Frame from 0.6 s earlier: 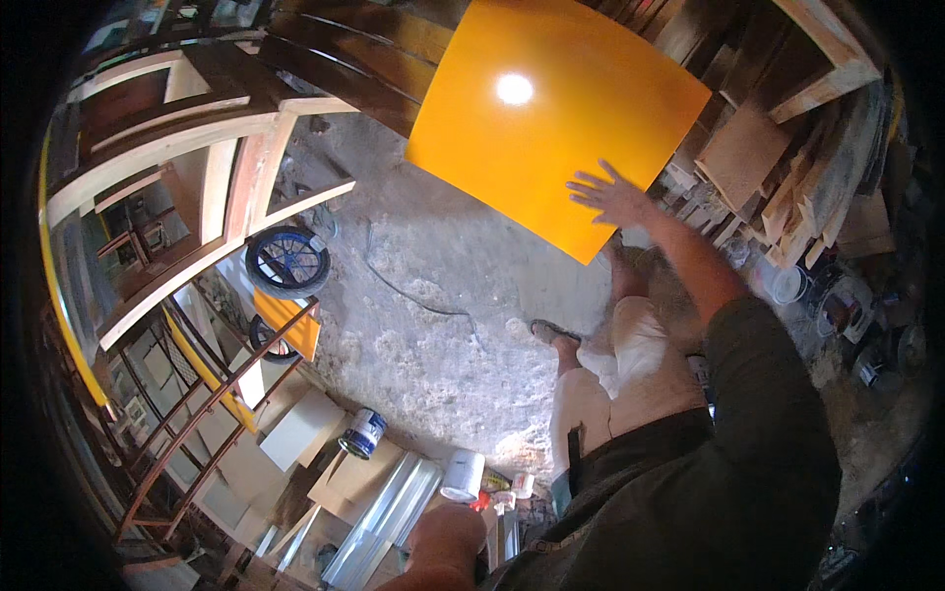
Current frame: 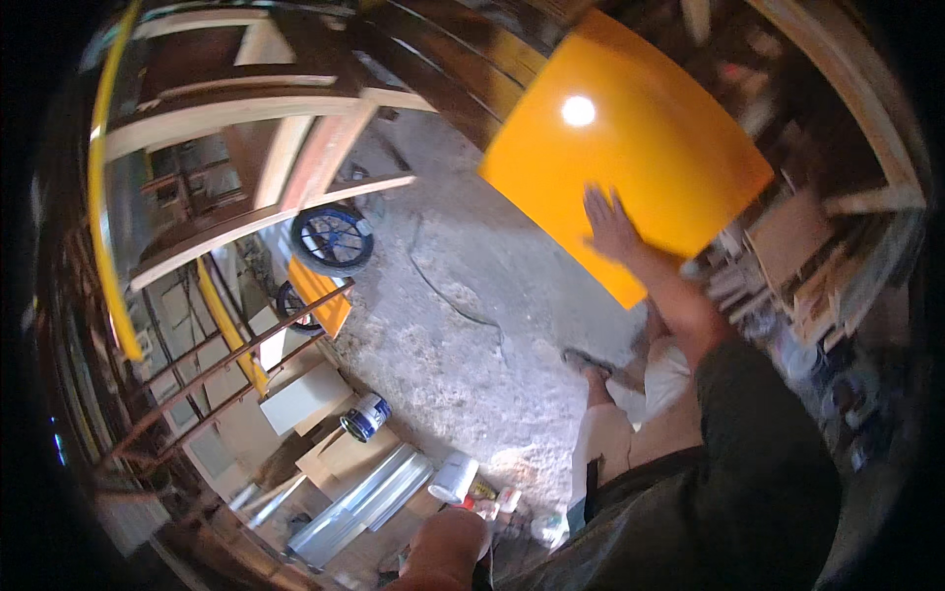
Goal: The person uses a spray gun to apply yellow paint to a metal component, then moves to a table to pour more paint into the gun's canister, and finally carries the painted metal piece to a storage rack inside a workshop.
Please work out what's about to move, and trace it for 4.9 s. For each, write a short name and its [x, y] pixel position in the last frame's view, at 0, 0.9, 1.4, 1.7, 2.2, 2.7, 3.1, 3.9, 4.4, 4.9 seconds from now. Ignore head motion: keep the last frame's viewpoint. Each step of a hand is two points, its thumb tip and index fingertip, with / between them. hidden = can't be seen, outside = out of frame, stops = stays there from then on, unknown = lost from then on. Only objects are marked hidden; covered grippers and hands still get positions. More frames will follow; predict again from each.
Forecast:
left hand: outside outside outside outside outside outside outside [290, 497]/[281, 492] [277, 458]/[276, 443] [270, 435]/[278, 421]
right hand: [586, 240]/[589, 198] [649, 324]/[674, 315] [539, 354]/[555, 325] [542, 349]/[548, 326] [438, 340]/[452, 324] [364, 346]/[375, 327] [413, 365]/[429, 351] [354, 386]/[366, 378] [341, 379]/[354, 376] [340, 358]/[353, 351]

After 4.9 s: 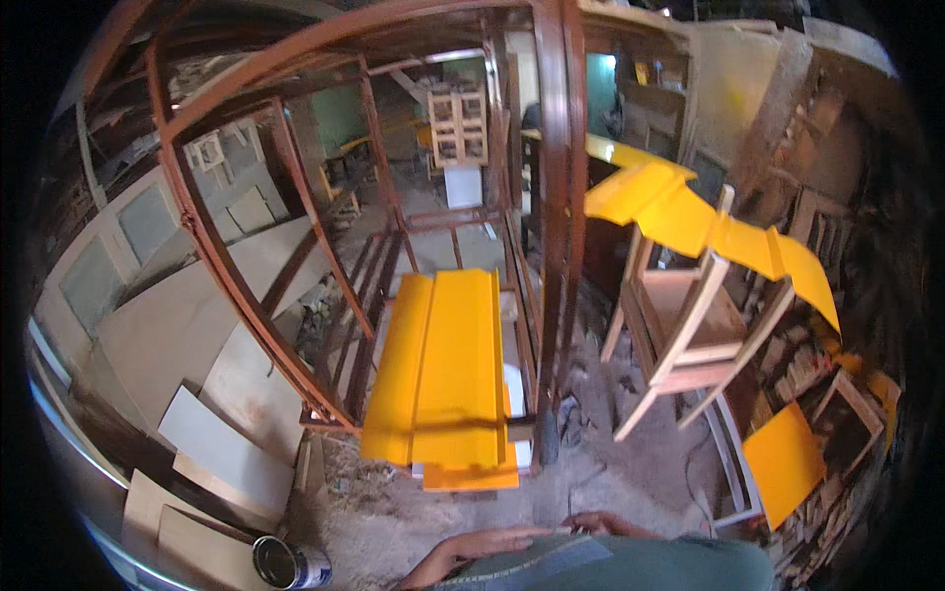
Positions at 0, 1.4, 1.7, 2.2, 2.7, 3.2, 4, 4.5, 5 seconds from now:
large corrugated metal roof sheet: [369, 18] [369, 18] [369, 18] outside outside outside outside outside outside

